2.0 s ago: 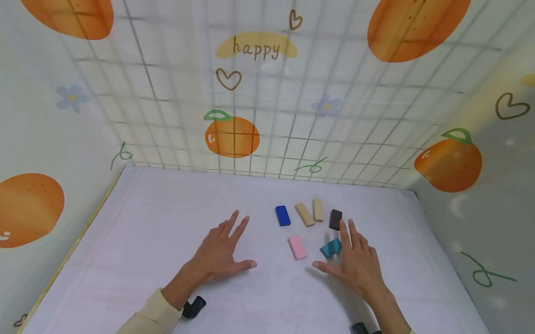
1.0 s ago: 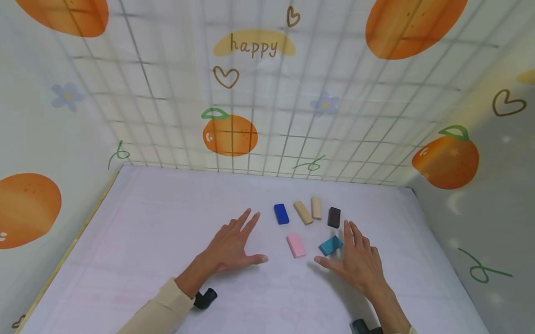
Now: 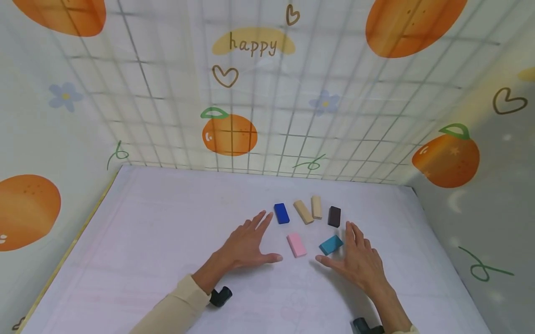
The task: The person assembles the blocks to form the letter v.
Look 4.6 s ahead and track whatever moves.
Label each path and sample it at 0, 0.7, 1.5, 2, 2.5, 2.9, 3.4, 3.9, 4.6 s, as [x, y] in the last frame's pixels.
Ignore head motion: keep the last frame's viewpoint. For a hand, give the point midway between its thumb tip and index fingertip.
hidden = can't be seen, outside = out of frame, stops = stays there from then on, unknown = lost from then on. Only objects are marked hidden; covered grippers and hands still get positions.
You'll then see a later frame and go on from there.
left hand: [292, 231] [301, 235] [311, 238] [315, 238] [316, 238] [318, 237] [319, 238] [316, 240] [315, 241]

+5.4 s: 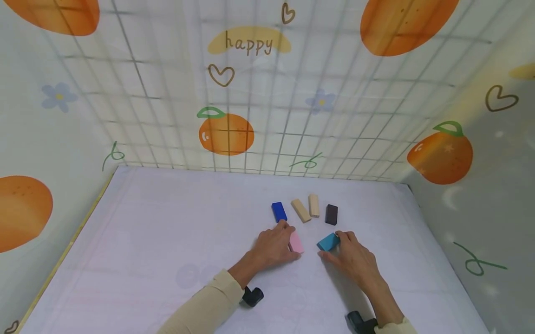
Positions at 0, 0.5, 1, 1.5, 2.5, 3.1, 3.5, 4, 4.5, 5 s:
pink block: [296, 242] [296, 242] [295, 242] [292, 242] [284, 242] [275, 243] [269, 245] [259, 249] [253, 251] [247, 254]
left hand: [313, 239] [313, 238] [312, 238] [310, 238] [301, 238] [293, 239] [287, 242] [279, 244] [273, 247] [268, 249]

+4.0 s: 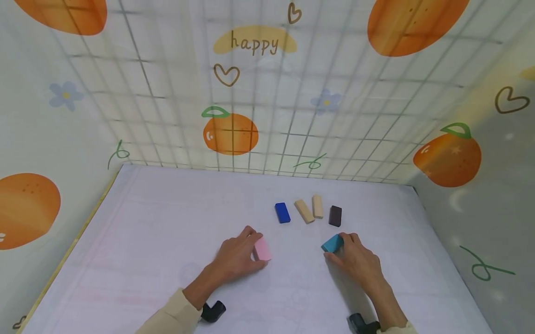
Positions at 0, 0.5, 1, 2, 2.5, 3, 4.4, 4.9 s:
pink block: [262, 250] [256, 252] [250, 254] [246, 267] [247, 270] stops
left hand: [282, 245] [276, 247] [271, 250] [267, 262] [268, 266] stops

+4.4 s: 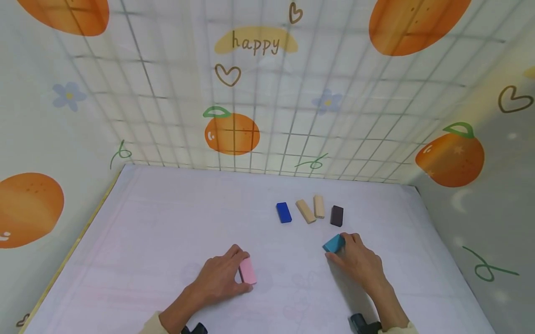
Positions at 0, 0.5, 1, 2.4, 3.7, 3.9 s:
teal block: [334, 243] [334, 244] [334, 244] [328, 246] [302, 254] [298, 255]
right hand: [349, 242] [349, 242] [350, 243] [343, 244] [318, 252] [313, 254]

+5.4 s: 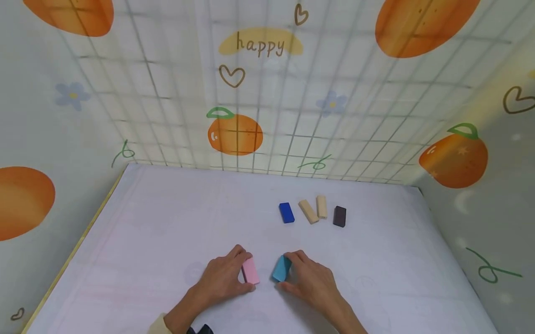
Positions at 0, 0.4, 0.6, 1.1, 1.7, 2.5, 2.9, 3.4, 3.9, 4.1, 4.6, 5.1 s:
teal block: [281, 269] [278, 273] stops
right hand: [298, 267] [294, 272] stops

